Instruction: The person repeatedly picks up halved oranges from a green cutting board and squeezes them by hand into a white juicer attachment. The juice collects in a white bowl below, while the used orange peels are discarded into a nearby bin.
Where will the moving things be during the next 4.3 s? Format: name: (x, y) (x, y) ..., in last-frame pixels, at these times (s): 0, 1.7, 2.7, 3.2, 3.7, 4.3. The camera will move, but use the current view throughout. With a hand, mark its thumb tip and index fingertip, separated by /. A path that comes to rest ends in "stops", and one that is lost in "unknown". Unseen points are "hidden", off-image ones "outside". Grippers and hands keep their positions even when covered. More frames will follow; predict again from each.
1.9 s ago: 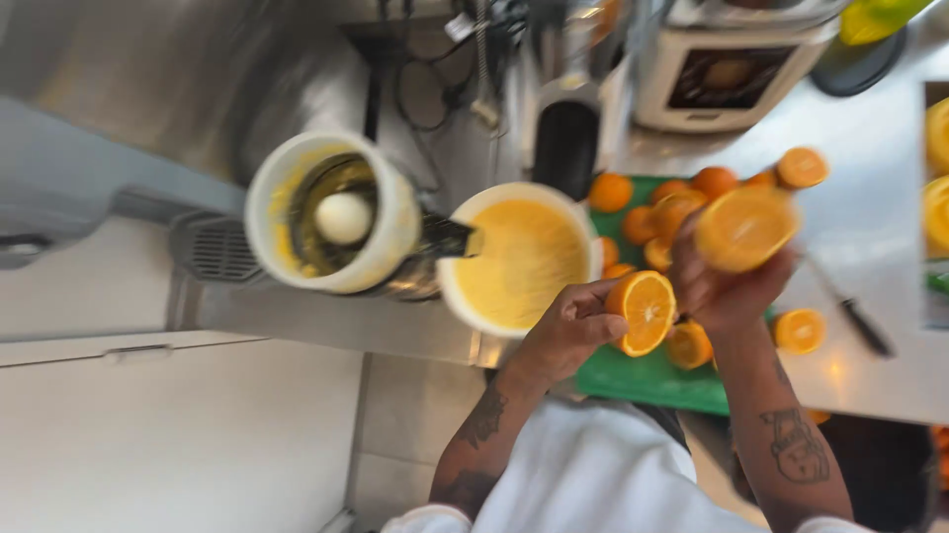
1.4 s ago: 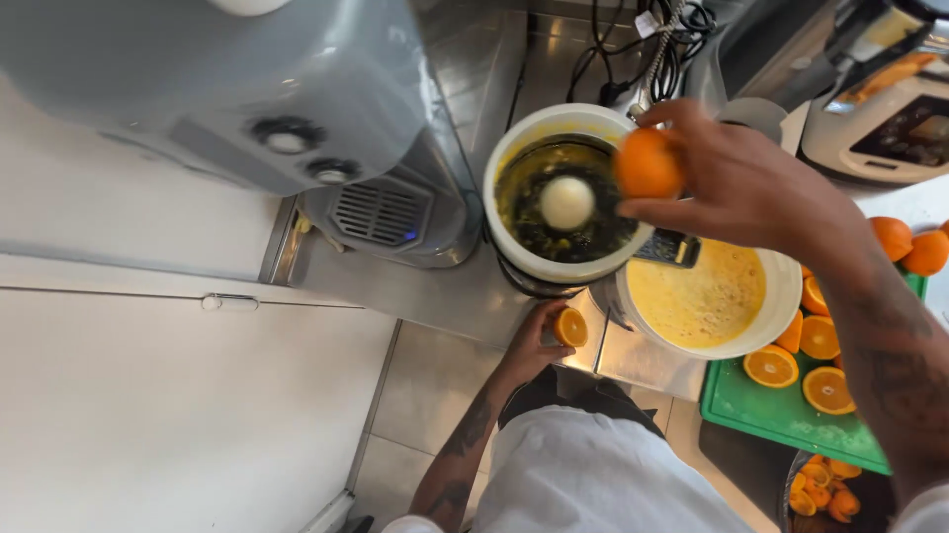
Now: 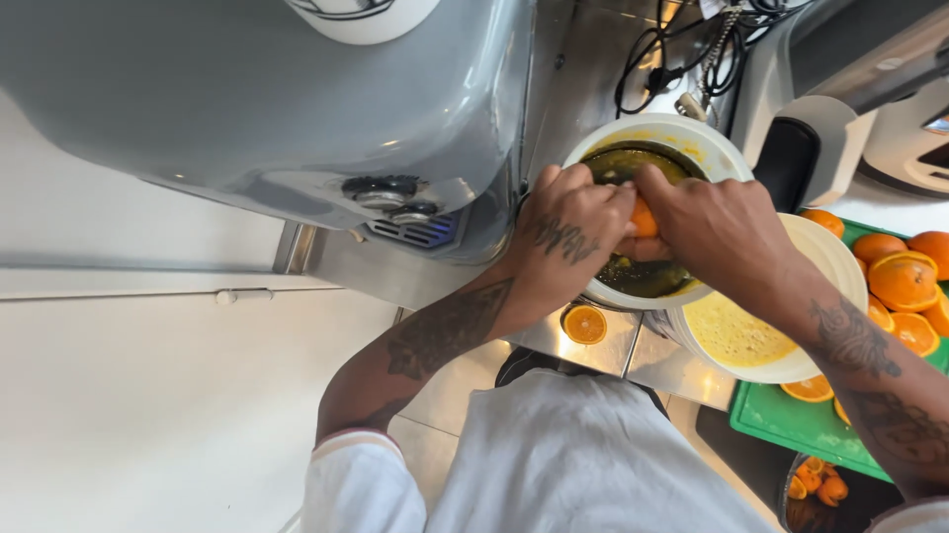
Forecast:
orange half: (584, 324) (586, 318) (630, 218) (627, 216) hidden hidden
orange half: (808, 386) (808, 386) (808, 386) hidden hidden (790, 375)
left hand: (641, 224)/(621, 211) (624, 347)/(581, 304) (627, 227)/(633, 191) (625, 187)/(602, 206) (622, 200)/(610, 223) (831, 424)/(887, 431)
right hand: (636, 231)/(669, 195) outside (603, 255)/(651, 200) (626, 225)/(657, 203) (631, 224)/(670, 218) outside

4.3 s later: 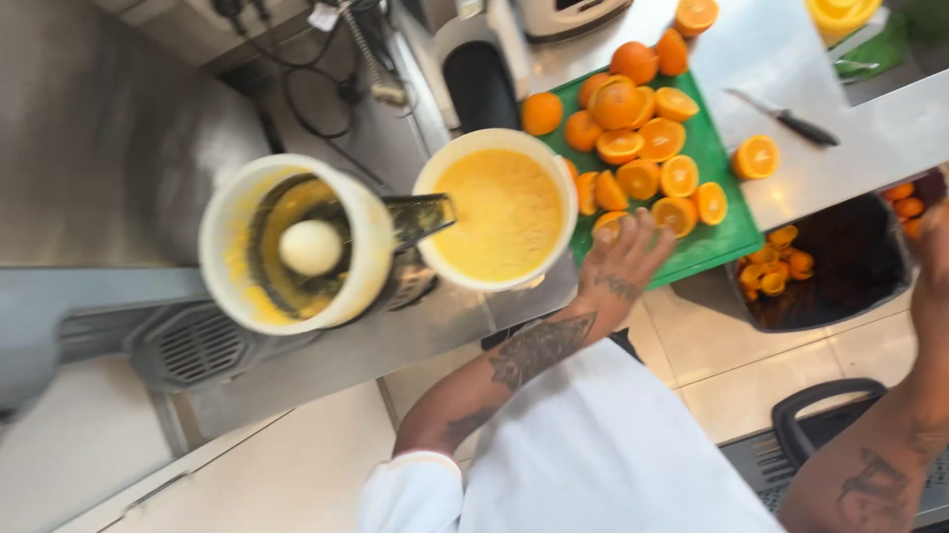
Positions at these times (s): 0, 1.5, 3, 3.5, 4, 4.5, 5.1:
orange half: (611, 227) (368, 226) (851, 273) hidden hidden hidden hidden
orange half: (673, 216) hidden (673, 212) (686, 223) (285, 253) (322, 238) (279, 238)
left hand: (625, 253)/(660, 228) (273, 249)/(265, 237) (665, 220)/(706, 217) (701, 242)/(687, 220) (251, 285)/(222, 250) (293, 257)/(276, 229) (271, 258)/(270, 245)
right hand: (935, 204)/(924, 170) (308, 269)/(305, 223) (858, 276)/(918, 253) (691, 255)/(674, 205) (289, 306)/(273, 230) (313, 272)/(299, 215) (285, 257)/(285, 217)

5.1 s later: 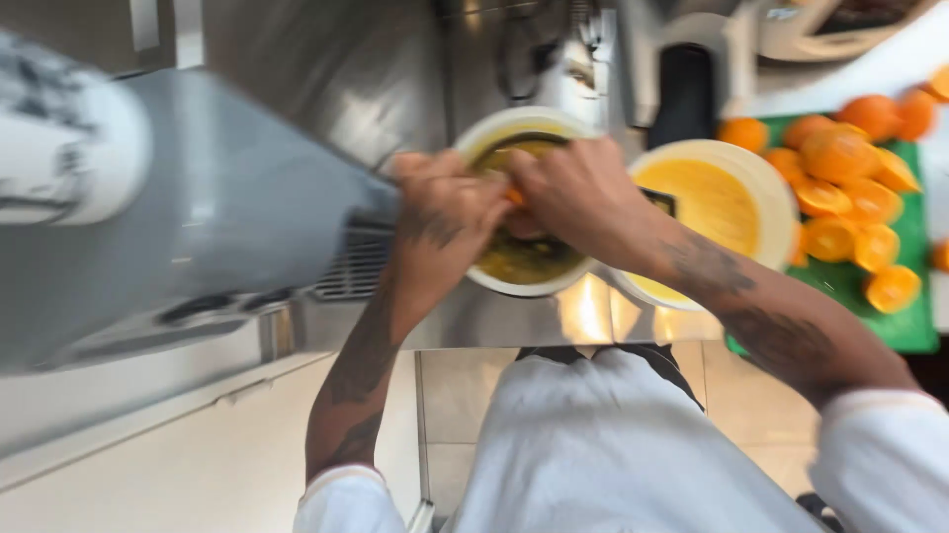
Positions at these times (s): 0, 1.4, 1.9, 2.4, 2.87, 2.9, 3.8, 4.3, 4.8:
orange half: (829, 238) (905, 221) (528, 201) (528, 216) (526, 210) (531, 212) (540, 207) (569, 190) outside
orange half: (793, 266) (793, 266) (793, 266) hidden hidden hidden hidden hidden (757, 270)
left hand: (539, 219)/(542, 205) outside/(927, 187) (500, 243)/(492, 206) (496, 215)/(490, 223) (497, 204)/(500, 208) (497, 203)/(501, 205) (509, 205)/(495, 222) (562, 200)/(552, 199) (759, 276)/(785, 274)
right hand: (513, 217)/(532, 178) outside/(880, 181) (493, 256)/(525, 181) (518, 206)/(523, 181) (524, 204)/(526, 190) (522, 205)/(527, 188) (511, 233)/(539, 188) (544, 210)/(602, 176) outside

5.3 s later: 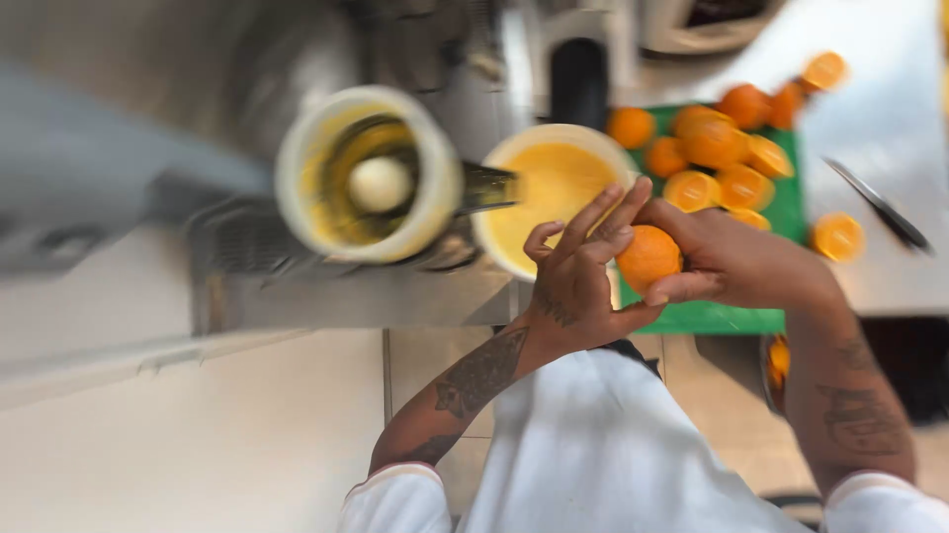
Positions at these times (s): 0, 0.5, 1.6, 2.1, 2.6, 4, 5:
orange half: (648, 258) (345, 183) hidden (808, 235) hidden hidden hidden
orange half: (755, 266) (755, 266) (755, 266) (755, 266) hidden (361, 184) hidden
left hand: (667, 283)/(626, 251) (330, 195)/(329, 169) (334, 188)/(320, 196) (625, 298)/(658, 242) (759, 268)/(771, 267) (332, 194)/(329, 169) (330, 175)/(330, 161)
right hand: (647, 301)/(624, 217) (353, 221)/(364, 154) (351, 174)/(363, 164) (754, 248)/(813, 242) (895, 340)/(914, 327) (358, 214)/(354, 159) (357, 212)/(372, 172)

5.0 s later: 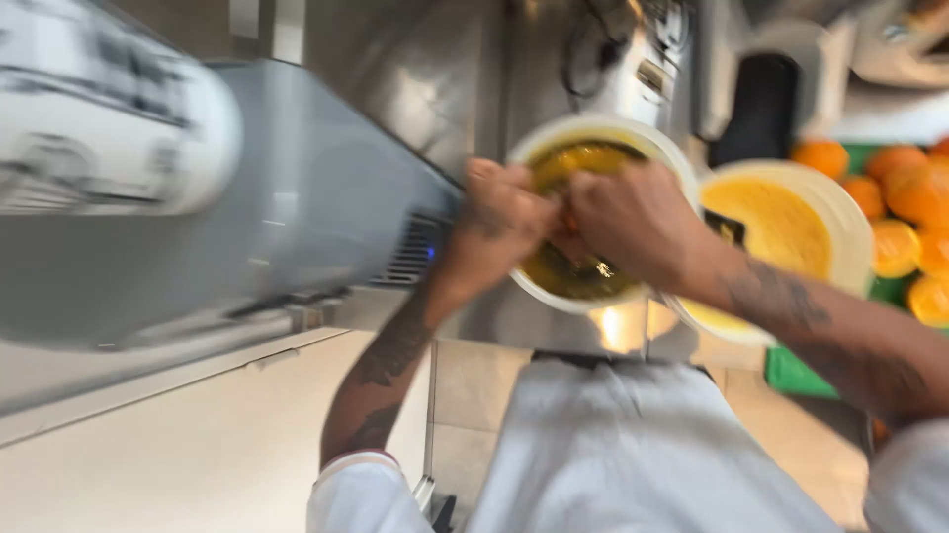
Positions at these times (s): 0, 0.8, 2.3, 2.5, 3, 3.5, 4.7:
orange half: hidden (939, 266) (582, 226) (590, 229) (601, 232) hidden hidden
orange half: (893, 247) (893, 247) (893, 247) (893, 247) (893, 247) (894, 239) (568, 220)
left hand: (566, 210)/(567, 193) (933, 255)/outside (575, 226)/(565, 210) (581, 225)/(571, 211) (616, 237)/(600, 231) (900, 276)/(916, 219) (563, 238)/(560, 201)
right hand: (564, 246)/(595, 204) outside (575, 252)/(601, 199) (579, 256)/(611, 207) (591, 249)/(635, 203) unknown

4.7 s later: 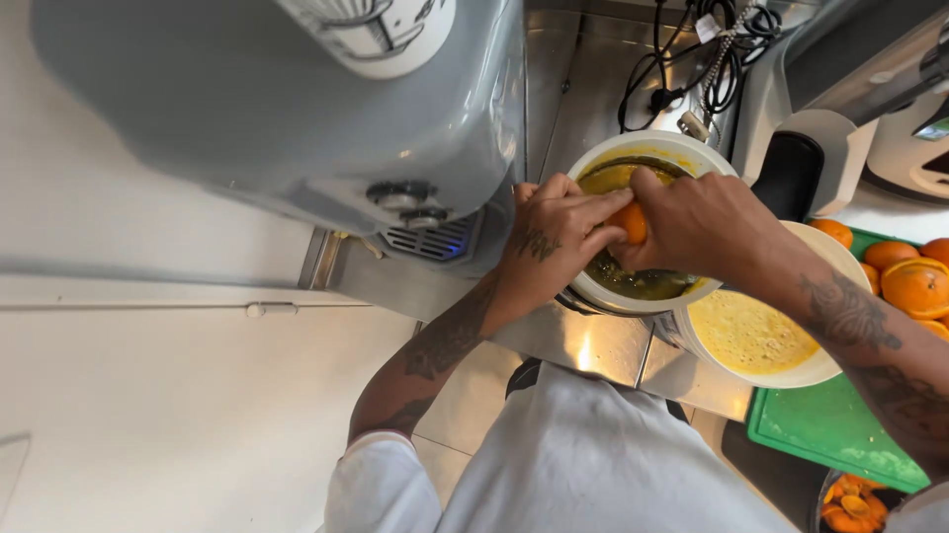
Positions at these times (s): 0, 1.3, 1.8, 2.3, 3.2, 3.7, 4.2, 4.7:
orange half: (629, 224) outside hidden hidden hidden hidden hidden hidden
orange half: hidden hidden (803, 326) outside (629, 226) (624, 221) (619, 218) (689, 210)
left hand: (624, 237)/(631, 202) (921, 457)/outside (805, 342)/(814, 332) outside (619, 237)/(626, 201) (614, 228)/(622, 198) (612, 201)/(614, 200) (694, 226)/(705, 200)
right hand: (618, 253)/(651, 204) outside outside outside/(948, 365) (616, 260)/(653, 210) (630, 238)/(651, 206) (624, 228)/(650, 207) (674, 244)/(729, 206)

